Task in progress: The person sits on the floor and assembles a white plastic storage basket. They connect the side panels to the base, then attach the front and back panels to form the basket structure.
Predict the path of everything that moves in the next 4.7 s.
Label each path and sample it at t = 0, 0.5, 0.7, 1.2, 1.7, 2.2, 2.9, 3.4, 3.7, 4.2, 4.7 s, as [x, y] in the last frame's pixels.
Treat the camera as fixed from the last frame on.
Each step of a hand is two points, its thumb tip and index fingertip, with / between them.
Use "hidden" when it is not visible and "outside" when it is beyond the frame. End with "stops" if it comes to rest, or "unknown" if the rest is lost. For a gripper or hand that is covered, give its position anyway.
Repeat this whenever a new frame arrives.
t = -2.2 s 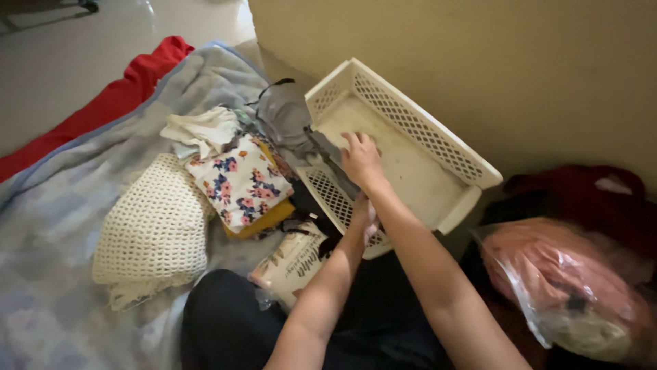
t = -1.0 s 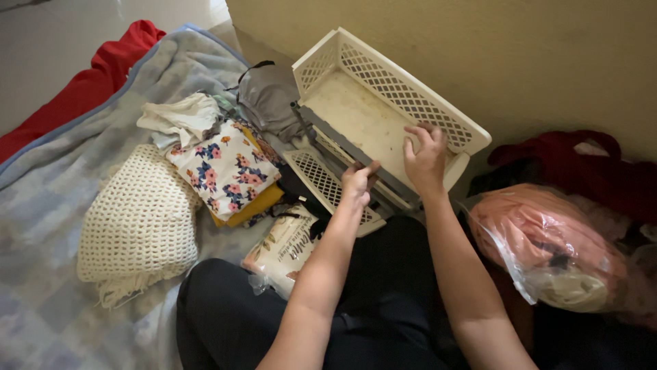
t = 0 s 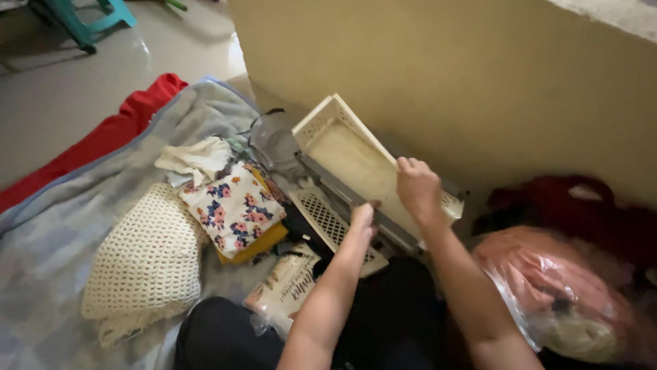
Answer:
white plastic basket base panel: [364, 172] [368, 173] [373, 174] [393, 160] [398, 162] [399, 159] [394, 160] [393, 160] [395, 160] [389, 160] [386, 163]
long white lattice panel: [390, 156] [388, 141] [399, 139] [424, 132] [430, 137] [431, 137] [419, 127] [421, 130] [423, 132] [420, 130] [416, 134]
short white lattice end panel: [314, 121] [310, 117] [318, 114] [352, 97] [357, 101] [359, 99] [343, 100] [344, 102] [344, 102] [339, 103] [335, 106]
grey storage rack with lower basket: [354, 203] [348, 202] [353, 204] [373, 189] [378, 185] [381, 183] [373, 186] [373, 184] [374, 185] [368, 186] [368, 188]
left hand: [380, 204]/[370, 195] [390, 216]/[397, 218] [395, 216]/[403, 215] [407, 202]/[413, 199] [420, 207]/[414, 202] [421, 207]/[415, 202] [421, 210]/[408, 198] [423, 208]/[416, 206] [421, 209]/[415, 206] [417, 209]/[408, 207] [420, 209]/[417, 208]
right hand: [401, 172]/[402, 171] [419, 178]/[425, 162] [455, 189]/[461, 186] [443, 199]/[485, 178] [450, 205]/[472, 189] [443, 208]/[460, 199] [441, 197]/[476, 180] [445, 200]/[476, 183] [446, 200]/[476, 185] [444, 191]/[472, 177] [449, 191]/[473, 176]

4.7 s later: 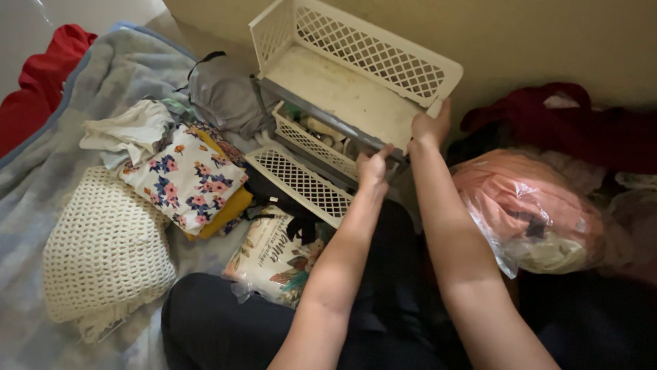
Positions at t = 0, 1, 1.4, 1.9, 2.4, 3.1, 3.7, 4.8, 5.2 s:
white plastic basket base panel: [347, 98] [336, 103] [330, 111] [310, 128] [311, 127] [328, 122] [347, 91] [352, 84] [383, 40]
long white lattice panel: [376, 54] [360, 56] [359, 69] [337, 92] [338, 91] [286, 67] [354, 44] [361, 26] [347, 82]
short white lattice end panel: [272, 35] [250, 40] [245, 56] [228, 73] [228, 72] [252, 46] [268, 28] [256, 34] [267, 27]
grey storage rack with lower basket: [331, 132] [326, 137] [354, 140] [374, 155] [371, 152] [325, 161] [341, 128] [346, 119] [340, 125]
left hand: [391, 145]/[388, 144] [364, 146]/[318, 147] [382, 103]/[392, 90] [351, 129]/[352, 122] [342, 120]/[344, 114] [245, 38]/[248, 35] [349, 142]/[354, 119] [360, 147]/[369, 134] [363, 160]/[368, 132]
right hand: [421, 117]/[446, 95] [402, 141]/[435, 110] [409, 150]/[428, 129] [411, 125]/[411, 119] [415, 128]/[414, 122] [430, 119]/[424, 111] [399, 141]/[416, 133] [438, 76]/[453, 63] [478, 71]/[478, 66]

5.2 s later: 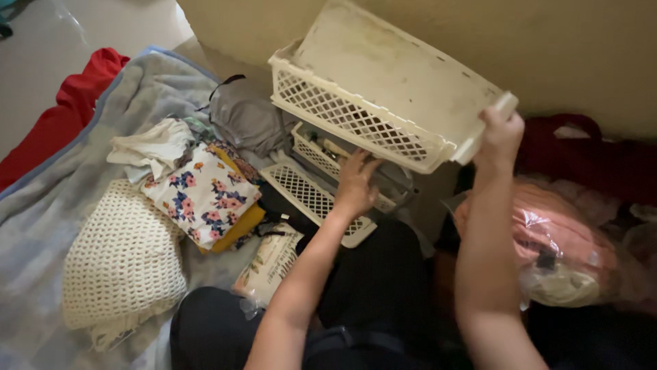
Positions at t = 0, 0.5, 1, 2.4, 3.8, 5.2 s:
white plastic basket base panel: [395, 77] [377, 106] [314, 156] [275, 191] [194, 218] [248, 193]
long white lattice panel: [316, 201] [316, 201] [316, 201] [316, 201] [311, 196] [331, 153]
long white lattice panel: [359, 118] [320, 203] [265, 321] stops
short white lattice end panel: [287, 62] hidden hidden [253, 167] [253, 167] hidden
grey storage rack with lower basket: [351, 162] [344, 185] stops
left hand: [372, 188]/[378, 162] [333, 163]/[308, 140] [272, 176]/[286, 165] [241, 189]/[199, 188] [173, 248]/[166, 235] [200, 192]/[201, 176]
right hand: [486, 110]/[487, 105] [474, 162]/[485, 145] [411, 187]/[411, 170] [321, 259]/[343, 230] [332, 221]/[324, 209] [371, 207]/[368, 180]

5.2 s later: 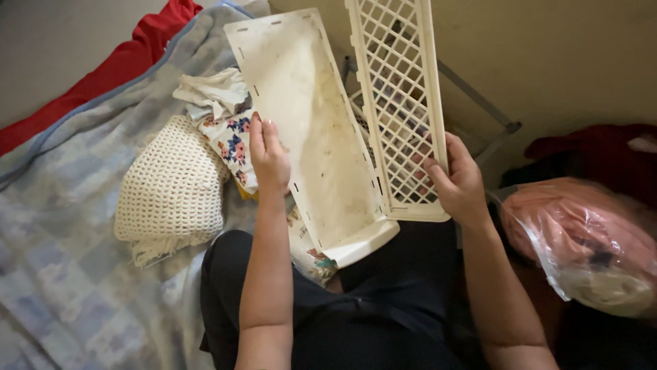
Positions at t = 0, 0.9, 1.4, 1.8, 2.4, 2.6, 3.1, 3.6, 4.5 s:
white plastic basket base panel: [308, 134] [312, 124] [312, 129] [312, 139] [309, 144] [313, 149] [323, 148] [307, 120] [352, 154]
long white lattice panel: [398, 103] [392, 96] [397, 96] [487, 48] [515, 111] [513, 133] [453, 133] [482, 81] [361, 143]
left hand: [267, 123]/[269, 110] [269, 113]/[270, 95] [275, 118]/[281, 103] [272, 120]/[282, 124] [269, 123]/[278, 123] [267, 128]/[275, 122] [276, 128]/[278, 116] [284, 124]/[276, 116] [320, 135]/[324, 131]
right hand: [428, 161]/[429, 136] [424, 161]/[427, 134] [433, 152]/[435, 141] [483, 122]/[477, 114] [563, 101]/[569, 80] [553, 127]/[562, 107] [513, 140]/[518, 121] [531, 91]/[547, 77] [366, 86]/[370, 54]

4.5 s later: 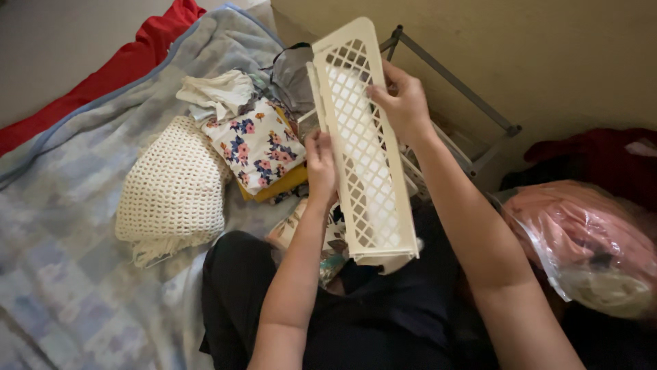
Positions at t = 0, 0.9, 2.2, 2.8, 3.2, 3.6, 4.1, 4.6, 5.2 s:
white plastic basket base panel: [354, 154] [307, 111] [323, 102] [316, 103] [319, 103] [332, 119] [333, 120] [341, 125] [345, 124]
long white lattice panel: [362, 144] [336, 105] [336, 102] [370, 95] [380, 96] [402, 103] [398, 105] [398, 111] [409, 110]
left hand: [323, 135]/[327, 132] [271, 95]/[283, 102] [287, 99]/[301, 97] [288, 101]/[302, 91] [289, 106]/[301, 97] [291, 118]/[300, 101] [290, 118]/[300, 105] [309, 127]/[321, 118] [324, 150]/[326, 141]
right hand: [369, 87]/[373, 56] [383, 161]/[381, 122] [389, 183]/[395, 139] [398, 175]/[409, 139] [409, 174]/[417, 139] [425, 173]/[428, 144] [418, 175]/[419, 143] [415, 183]/[414, 149] [421, 183]/[420, 156]

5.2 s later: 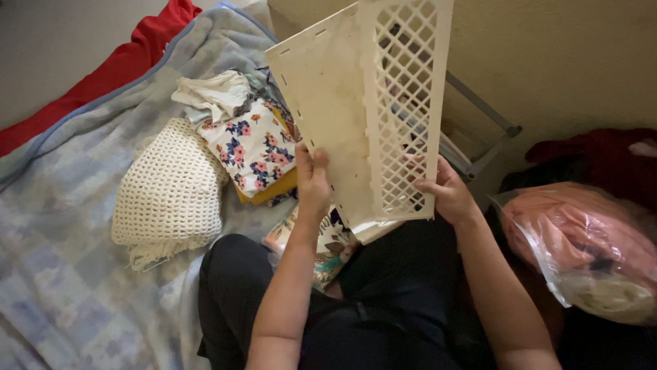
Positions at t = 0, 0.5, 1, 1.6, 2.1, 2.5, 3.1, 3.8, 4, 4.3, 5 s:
white plastic basket base panel: [341, 123] [338, 122] [382, 136] [367, 146] [307, 143] [310, 142] [303, 125] [279, 111] [275, 104] [286, 102] [287, 113]
long white lattice panel: [406, 108] [413, 112] [445, 142] [436, 169] [414, 141] [383, 88] [420, 73] [385, 84] [386, 88] [388, 94] [404, 95]
left hand: [319, 150]/[322, 141] [318, 155]/[320, 144] [338, 170]/[339, 159] [324, 167]/[327, 158] [281, 143]/[281, 132] [272, 143]/[263, 127] [262, 142]/[251, 124] [254, 147]/[234, 125] [254, 151]/[236, 130] [258, 142]/[246, 120] [253, 138]/[241, 117]
right hand: [418, 182]/[417, 155] [426, 169]/[425, 156] [460, 128]/[495, 92] [474, 116]/[492, 109] [454, 178]/[470, 169] [448, 158]/[437, 163] [470, 149]/[510, 123] [448, 176]/[451, 156] [434, 178]/[435, 167] [423, 186]/[425, 174] [437, 182]/[427, 173]

